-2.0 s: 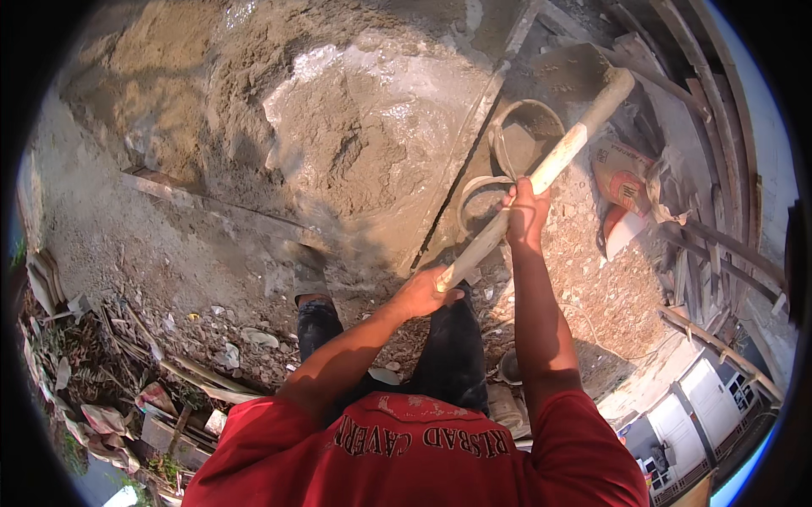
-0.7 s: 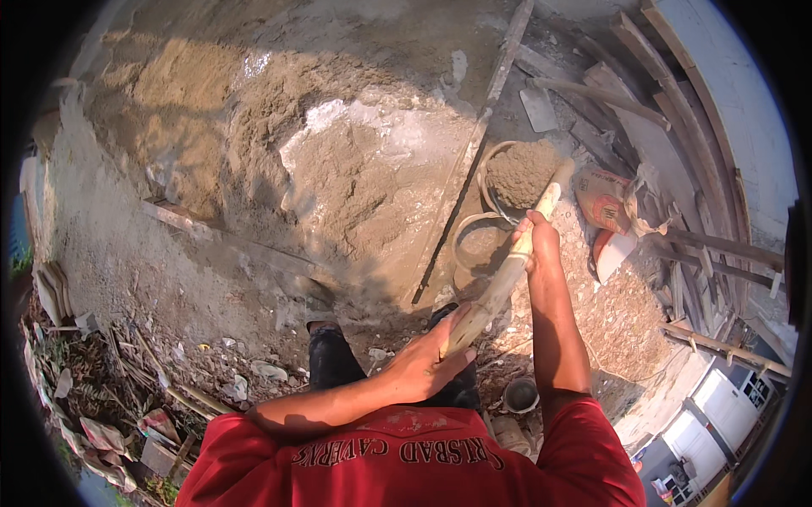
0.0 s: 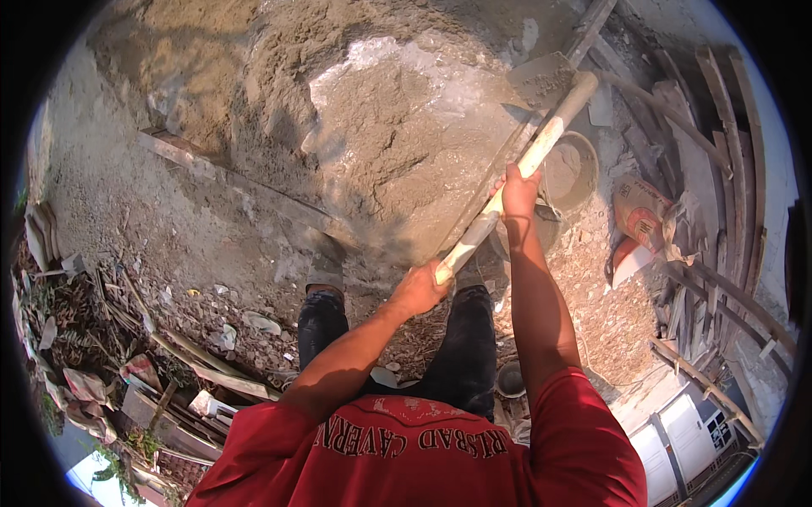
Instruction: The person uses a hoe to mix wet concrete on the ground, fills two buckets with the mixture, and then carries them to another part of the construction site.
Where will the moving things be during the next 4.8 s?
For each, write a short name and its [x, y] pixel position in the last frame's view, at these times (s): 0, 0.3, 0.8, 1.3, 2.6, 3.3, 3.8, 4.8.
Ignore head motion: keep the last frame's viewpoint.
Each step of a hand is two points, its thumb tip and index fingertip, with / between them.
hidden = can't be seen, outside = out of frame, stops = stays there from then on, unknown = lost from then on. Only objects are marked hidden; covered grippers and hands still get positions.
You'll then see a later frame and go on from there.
wooden-handled hoe: [535, 155] [360, 210] [531, 314] [507, 298] [410, 209] [604, 256] [549, 201] [518, 289]
left hand: [443, 287]/[432, 273] [346, 262]/[332, 252] [552, 446]/[541, 374] [396, 348]/[404, 321] [470, 276]/[475, 282] [514, 370]/[513, 342] [467, 321]/[464, 306] [551, 413]/[524, 337]
right hand: [500, 168]/[510, 169] [381, 171]/[382, 175] [507, 235]/[499, 240] [492, 272]/[492, 278] [416, 175]/[417, 183] [578, 235]/[579, 240] [521, 217]/[530, 215] [490, 234]/[487, 242]

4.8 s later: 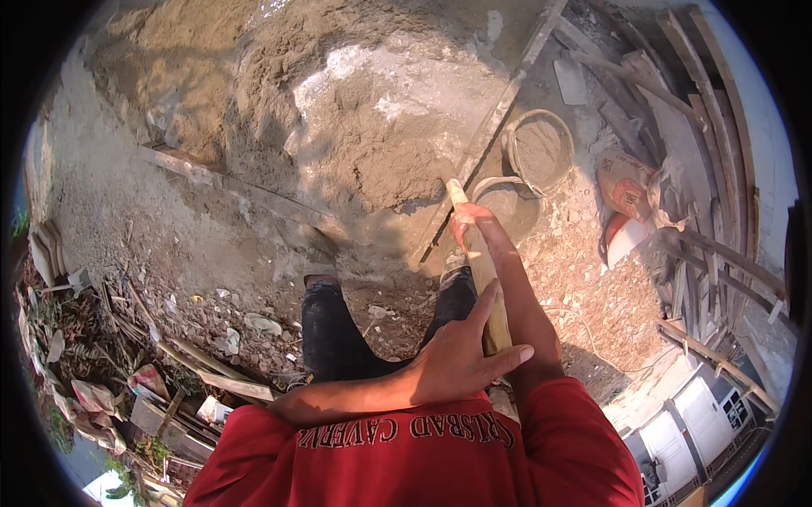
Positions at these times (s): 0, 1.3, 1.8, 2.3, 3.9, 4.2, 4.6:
wooden-handled hoe: [468, 223] [352, 217] [380, 207] [524, 278] [419, 143] stops
cement-coated bucket: [505, 207] [505, 207] [505, 207] [505, 207] [505, 207] [506, 210] [523, 259]
left hand: [522, 352]/[488, 279] [317, 273]/[311, 261] [417, 283]/[397, 263] [456, 387]/[462, 332] [509, 207]/[521, 191] [521, 188]/[520, 178] [543, 162]/[535, 158]
right hand: [462, 204]/[461, 212] [378, 197]/[377, 202] [400, 200]/[403, 207] [505, 246]/[503, 254] [545, 217]/[556, 214] [529, 214]/[523, 217] [528, 291]/[520, 294]

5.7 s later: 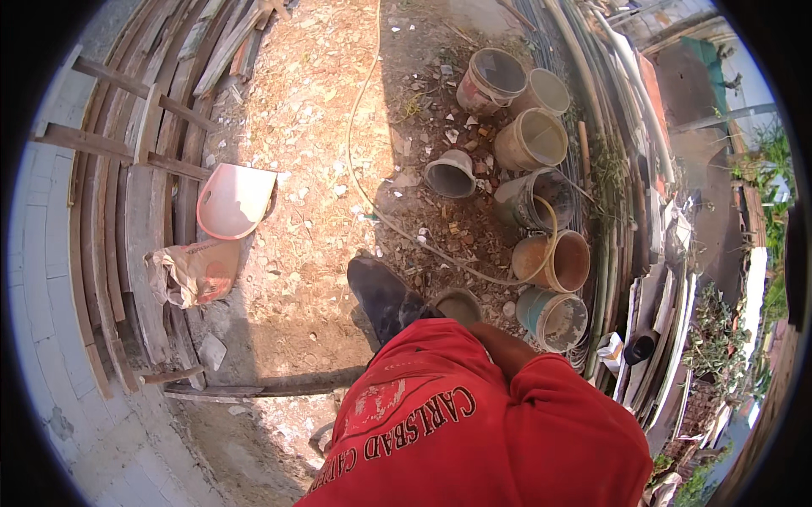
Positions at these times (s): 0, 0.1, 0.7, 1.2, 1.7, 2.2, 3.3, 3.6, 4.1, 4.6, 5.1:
cement-coated bucket: [324, 440] [306, 402] [254, 200] [270, 49] outside outside outside outside outside outside outside
cement-coated bucket: [455, 309] [463, 301] [428, 151] [420, 68] [423, 9] outside outside outside outside outside outside
left hand: [316, 424]/[322, 435] [303, 397]/[309, 408] [228, 209]/[235, 217] [241, 29]/[242, 33] outside outside outside outside outside outside outside
right hand: [464, 341]/[467, 333] [463, 327]/[466, 320] [439, 165]/[443, 162] [419, 65]/[425, 71] outside/[425, 7] outside outside outside outside outside outside

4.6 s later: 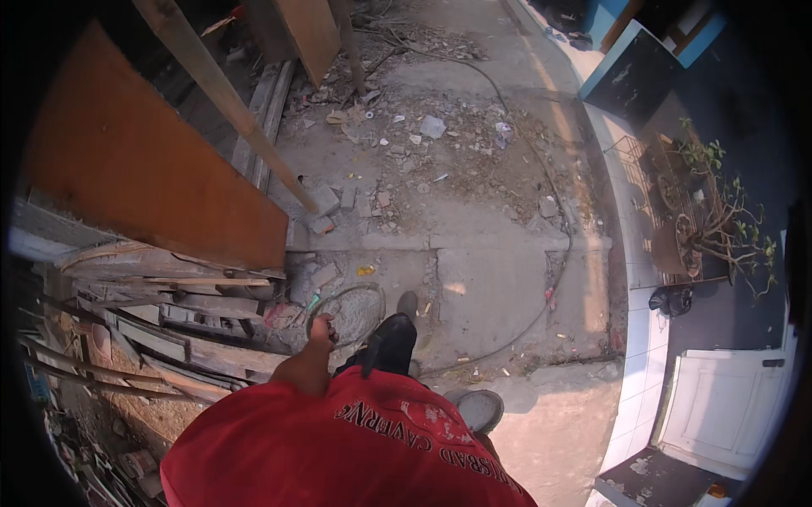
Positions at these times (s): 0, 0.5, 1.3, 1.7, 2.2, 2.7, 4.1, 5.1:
cement-coated bucket: [349, 316] [340, 277] [330, 187] [299, 160] [231, 149] [189, 137] [149, 104] [154, 86]
cement-coated bucket: [477, 411] [513, 270] [410, 93] [358, 74] [299, 69] [251, 69] [209, 55] [194, 49]
left hand: [331, 315]/[327, 320] [321, 264]/[321, 270] [318, 176]/[321, 181] [284, 149]/[288, 154] [214, 138]/[217, 138] [165, 135]/[167, 134] [134, 99]/[135, 99] [144, 81]/[143, 82]
right hand: [462, 419]/[471, 416] [493, 269]/[500, 268] [420, 85]/[420, 86] [367, 57]/[368, 63] [278, 68]/[281, 72] [245, 59]/[249, 62] [197, 48]/[202, 49] [188, 40]/[190, 42]

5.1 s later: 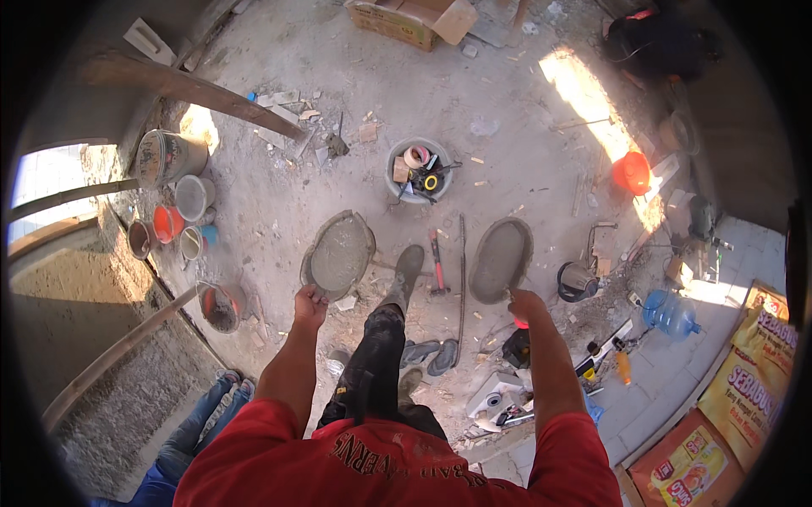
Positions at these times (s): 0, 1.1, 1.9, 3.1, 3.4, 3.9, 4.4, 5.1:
cement-coated bucket: [339, 255] [345, 196] [345, 196] [345, 196] [345, 196] hidden hidden hidden
cement-coated bucket: [501, 260] [496, 190] [496, 190] [496, 190] [496, 190] [496, 190] hidden hidden
small yellow-orange citrus fruit: hidden hidden hidden [509, 336] [528, 364] [397, 477] outside outside
left hand: [314, 285]/[310, 289] [375, 368]/[359, 343] [437, 413]/[445, 395] [465, 384]/[471, 375] [460, 380]/[465, 370] [441, 423]/[454, 405] outside outside
right hand: [511, 306]/[510, 296] [378, 439]/[375, 432] [449, 450]/[453, 446] [517, 341]/[514, 340] [529, 363]/[528, 361] [404, 477]/[397, 473] outside outside

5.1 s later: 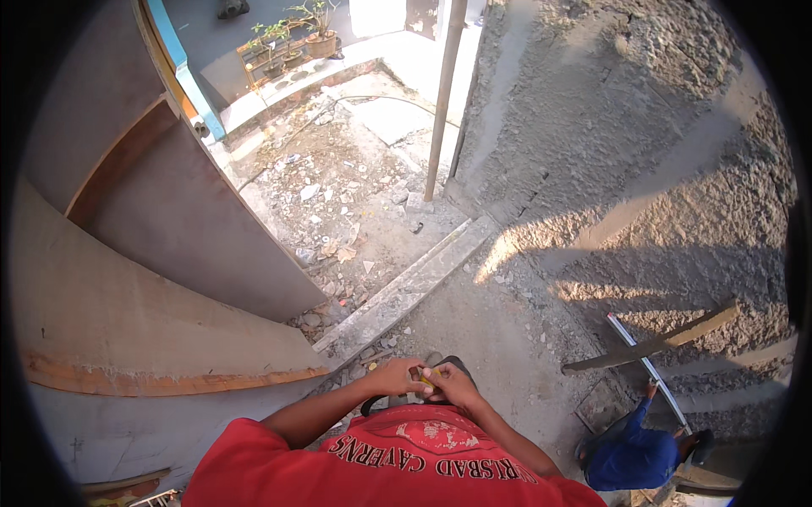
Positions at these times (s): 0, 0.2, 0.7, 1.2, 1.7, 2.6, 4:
small yellow-orange citrus fruit: [425, 374] [423, 325] [408, 218] [374, 159] [342, 135] [406, 60] [525, 67]
left hand: [430, 389]/[425, 368] [435, 336]/[428, 323] [409, 216]/[410, 215] [373, 155]/[372, 159] [346, 132]/[345, 137] [402, 57]/[401, 59] [524, 65]/[522, 68]
right hand: [427, 370]/[433, 372] [427, 316]/[437, 323] [406, 210]/[414, 224] [375, 159]/[384, 168] [338, 127]/[350, 139] [406, 57]/[405, 65] [527, 65]/[526, 72]

